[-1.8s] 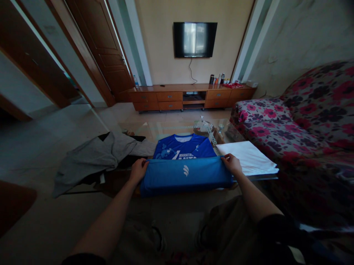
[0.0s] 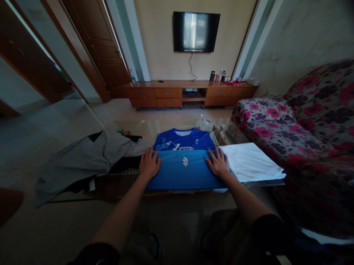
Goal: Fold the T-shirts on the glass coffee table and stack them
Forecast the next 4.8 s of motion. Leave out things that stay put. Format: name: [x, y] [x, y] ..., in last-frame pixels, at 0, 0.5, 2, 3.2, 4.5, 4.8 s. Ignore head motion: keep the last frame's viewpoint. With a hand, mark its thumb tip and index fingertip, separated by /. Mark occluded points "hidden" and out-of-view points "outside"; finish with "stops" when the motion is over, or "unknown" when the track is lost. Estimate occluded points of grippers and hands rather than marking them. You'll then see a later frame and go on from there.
left hand: [160, 159]/[159, 152] [179, 173]/[180, 162] [161, 169]/[156, 159] [161, 145]/[158, 140] [164, 138]/[164, 135] [163, 138]/[164, 135]
right hand: [207, 159]/[210, 151] [184, 174]/[186, 161] [208, 164]/[211, 155] [206, 141]/[209, 136] [200, 137]/[198, 136] [200, 133]/[200, 131]

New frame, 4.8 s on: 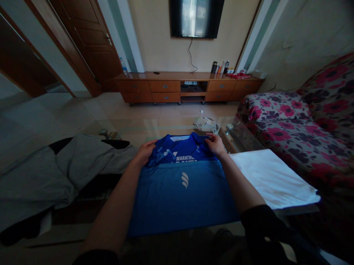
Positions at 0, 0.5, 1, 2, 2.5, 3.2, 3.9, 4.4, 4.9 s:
blue marathon T-shirt: [185, 175] [186, 179] [190, 206] [188, 205] [188, 205] [187, 195] [187, 194] [187, 197] [187, 197]
left hand: [156, 146]/[158, 140] [155, 144]/[153, 134] [139, 206]/[147, 186] [150, 235]/[163, 226] [148, 228]/[152, 225] [145, 175]/[143, 177] [142, 176]/[145, 166] [147, 178]/[144, 165] [174, 189]/[170, 175]
right hand: [206, 139]/[205, 135] [212, 139]/[213, 134] [242, 194]/[233, 175] [232, 223]/[222, 221] [229, 219]/[224, 216] [227, 174]/[223, 166] [227, 175]/[225, 165] [225, 178]/[225, 165] [206, 189]/[211, 171]

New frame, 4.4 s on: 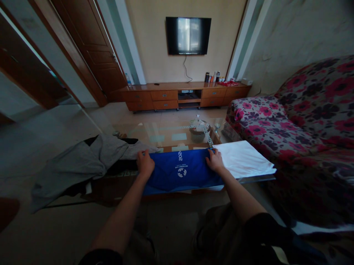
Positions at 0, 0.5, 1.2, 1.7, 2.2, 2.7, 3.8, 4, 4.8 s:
blue marathon T-shirt: [181, 171] [181, 171] [180, 170] [181, 170] [181, 171] [181, 171] [181, 171] [181, 171] [188, 170]
left hand: [153, 159]/[151, 151] [171, 164]/[169, 157] [169, 160]/[165, 152] [172, 163]/[169, 154] [173, 168]/[169, 158] [154, 164]/[149, 156] [148, 172]/[143, 172] [147, 173]/[143, 170] [169, 172]/[168, 160]
right hand: [207, 158]/[208, 149] [193, 164]/[198, 154] [189, 158]/[193, 149] [188, 160]/[192, 151] [187, 166]/[190, 156] [203, 158]/[209, 151] [200, 162]/[203, 158] [197, 162]/[199, 159] [164, 163]/[163, 163]

